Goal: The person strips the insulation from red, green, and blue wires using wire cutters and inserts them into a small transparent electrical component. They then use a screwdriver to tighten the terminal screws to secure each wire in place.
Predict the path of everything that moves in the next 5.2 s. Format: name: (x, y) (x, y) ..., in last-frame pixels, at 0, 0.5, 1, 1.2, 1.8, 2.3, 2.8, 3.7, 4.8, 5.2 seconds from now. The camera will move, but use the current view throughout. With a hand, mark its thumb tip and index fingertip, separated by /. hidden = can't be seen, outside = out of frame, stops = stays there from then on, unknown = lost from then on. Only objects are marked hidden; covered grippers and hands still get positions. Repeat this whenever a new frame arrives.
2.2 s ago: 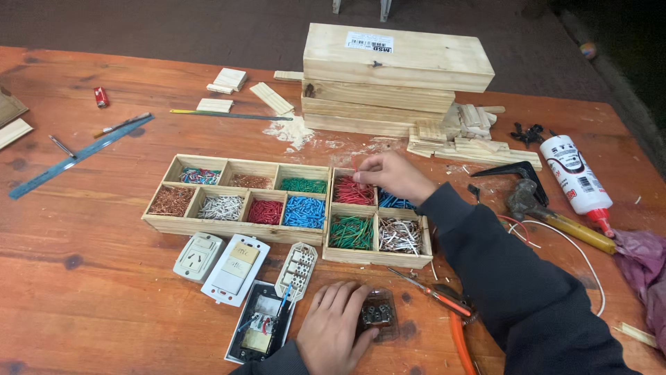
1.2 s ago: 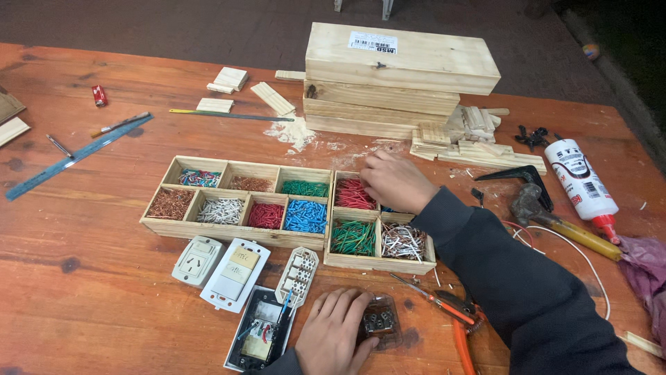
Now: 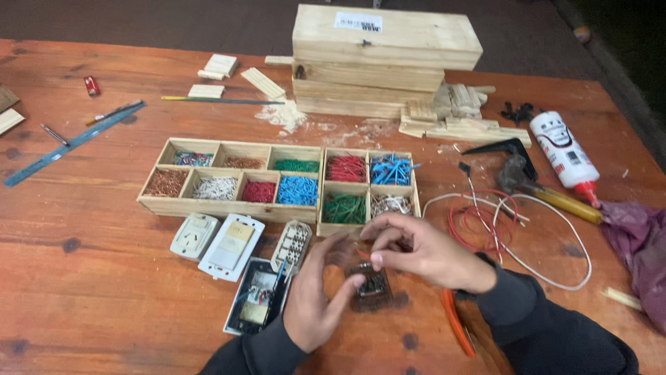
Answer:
short red wire piece: (363, 253) (385, 308) (376, 309) (377, 297) (358, 272) (360, 270) (355, 265) (357, 263) (351, 258) (353, 257)
orange-handled cutters: (454, 310) (454, 310) (454, 310) (454, 310) (454, 310) (467, 312) (514, 269) (408, 336) (400, 346) (408, 350)
left hand: (359, 277)/(343, 236) (372, 301)/(374, 304) (369, 303)/(372, 308) (372, 296)/(375, 298) (355, 278)/(360, 277) (357, 274)/(361, 279) (353, 272)/(358, 275) (358, 270)/(349, 275) (355, 270)/(352, 274) (350, 269)/(355, 272)
right hand: (371, 260)/(363, 241) (394, 295)/(372, 310) (387, 322)/(377, 318) (390, 302)/(381, 296) (433, 338)/(459, 276) (445, 337)/(467, 275) (499, 283)/(527, 241) (399, 328)/(386, 294) (382, 333)/(377, 314) (379, 335)/(378, 317)

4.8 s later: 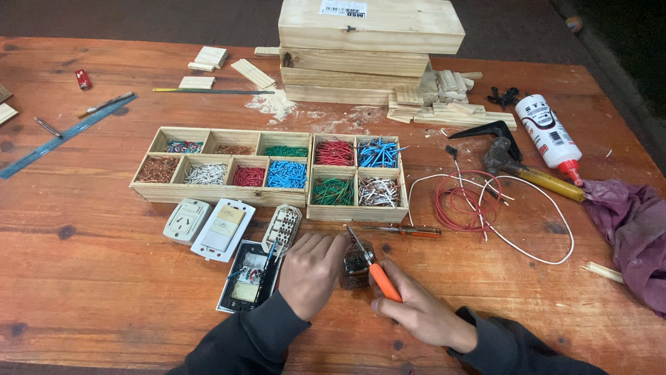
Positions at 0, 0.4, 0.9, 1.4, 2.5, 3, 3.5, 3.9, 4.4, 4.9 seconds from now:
short red wire piece: (344, 231) (346, 230) hidden hidden hidden hidden hidden hidden (357, 240) (345, 231)
orange-handled cutters: (377, 271) (383, 275) (387, 282) (378, 275) (395, 284) (395, 285) (395, 284) (393, 279) (399, 277) (410, 262)
left hand: (348, 243)/(345, 247) (343, 241)/(348, 244) (350, 244)/(351, 260) (350, 239)/(345, 250) (358, 251)/(352, 250) (347, 247)/(352, 249) (354, 248)/(357, 266) (351, 250)/(354, 249) (350, 242)/(358, 253) (339, 233)/(349, 242)
right hand: (374, 304)/(369, 288) (371, 306)/(370, 290) (380, 306)/(385, 297) (377, 303)/(379, 293) (384, 306)/(388, 296) (385, 307)/(388, 298) (387, 310)/(391, 300) (383, 306)/(386, 297) (391, 314)/(380, 299) (400, 292)/(400, 266)

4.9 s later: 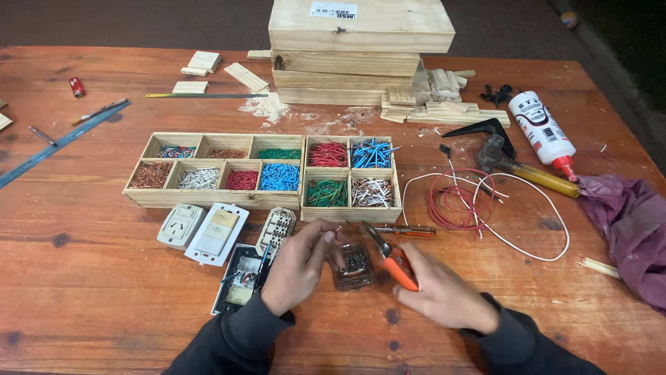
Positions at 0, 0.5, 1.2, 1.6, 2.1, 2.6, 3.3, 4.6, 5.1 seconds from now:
short red wire piece: (337, 231) (342, 240) (368, 261) (369, 263) (364, 266) hidden hidden (369, 285) (367, 276)
orange-handled cutters: (393, 260) (419, 264) (391, 258) (391, 261) (403, 255) (422, 265) (396, 270) (405, 253) (413, 255)
left hand: (331, 234)/(342, 242) (337, 245)/(343, 250) (364, 266)/(361, 263) (362, 267)/(360, 267) (357, 263)/(359, 282) (368, 296)/(367, 295) (359, 294)/(361, 293) (365, 280)/(364, 283) (360, 274)/(360, 273)
right hand: (395, 291)/(394, 265) (419, 286)/(413, 249) (372, 262)/(373, 255) (374, 263)/(377, 260) (383, 259)/(382, 257) (405, 262)/(393, 271) (377, 274)/(381, 274) (408, 271)/(397, 247) (372, 297)/(374, 264)

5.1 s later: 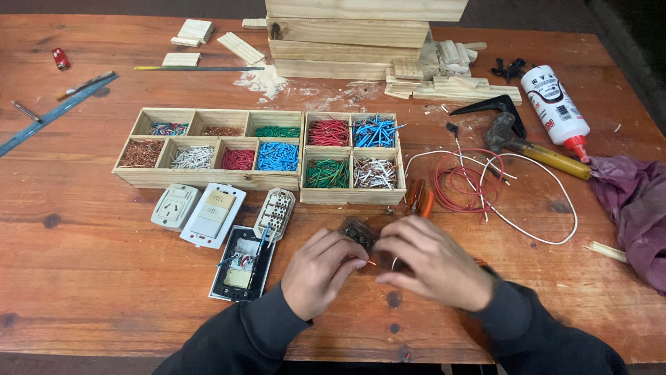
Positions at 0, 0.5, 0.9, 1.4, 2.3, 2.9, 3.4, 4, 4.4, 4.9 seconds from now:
short red wire piece: (369, 261) (367, 258) (366, 255) (368, 246) (380, 235) (382, 238) (382, 241) (381, 241) (379, 243) (378, 249)
left hand: (363, 259)/(362, 258) (361, 257)/(361, 255) (360, 253)/(355, 251) (364, 245)/(362, 214) (362, 259)/(359, 241) (359, 256)/(358, 238) (355, 258)/(352, 239) stops
right hand: (374, 283)/(377, 249) (375, 261)/(371, 258) (364, 263)/(364, 244) (369, 253)/(370, 246) (379, 240)/(372, 233) (380, 242)/(374, 239) (379, 245)/(375, 242) (378, 245)/(374, 242) (378, 247)/(373, 242) (374, 252)/(371, 243)

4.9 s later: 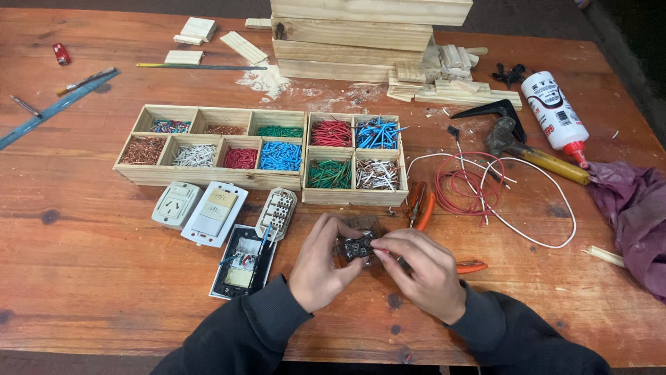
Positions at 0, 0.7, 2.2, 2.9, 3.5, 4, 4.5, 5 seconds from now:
orange-handled cutters: (425, 250) (425, 250) (413, 254) (452, 263) stops
small transparent electrical component: (358, 245) (358, 244) (346, 237) (348, 239) (345, 247) stops
left hand: (361, 257)/(355, 240) (365, 258)/(361, 235) (354, 243)/(349, 220) (355, 247)/(350, 225) (348, 251)/(350, 228) stops
right hand: (378, 253)/(375, 244) (383, 248)/(371, 241) (403, 245)/(398, 226) (427, 236)/(441, 241) (430, 212)/(423, 200) (448, 218)/(438, 203) (435, 218)/(425, 207) (434, 221)/(424, 210)

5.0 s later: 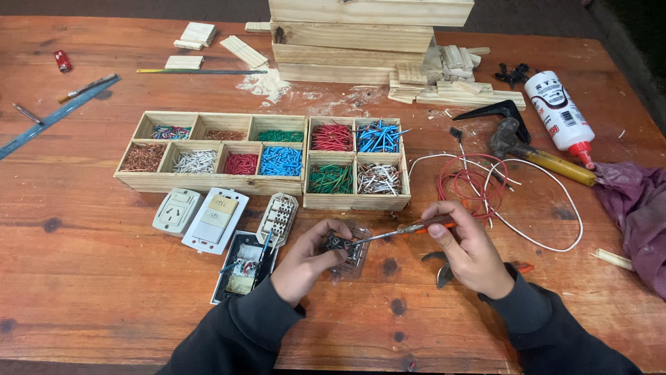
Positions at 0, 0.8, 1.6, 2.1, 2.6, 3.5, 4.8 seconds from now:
slim tester screwdriver: (408, 230) (415, 238) (413, 247) (415, 245) (414, 246) (408, 239) (403, 239)
left hand: (347, 255)/(353, 234) (346, 259)/(354, 239) (341, 261)/(347, 246) (342, 262)/(348, 246) (343, 259)/(346, 245) (345, 254)/(348, 241) (346, 254)/(354, 240)
right hand: (436, 225)/(426, 214) (439, 241)/(429, 227) (444, 254)/(439, 235) (442, 252)/(439, 234) (440, 254)/(435, 235) (431, 236)/(425, 231) (431, 232)/(419, 221)

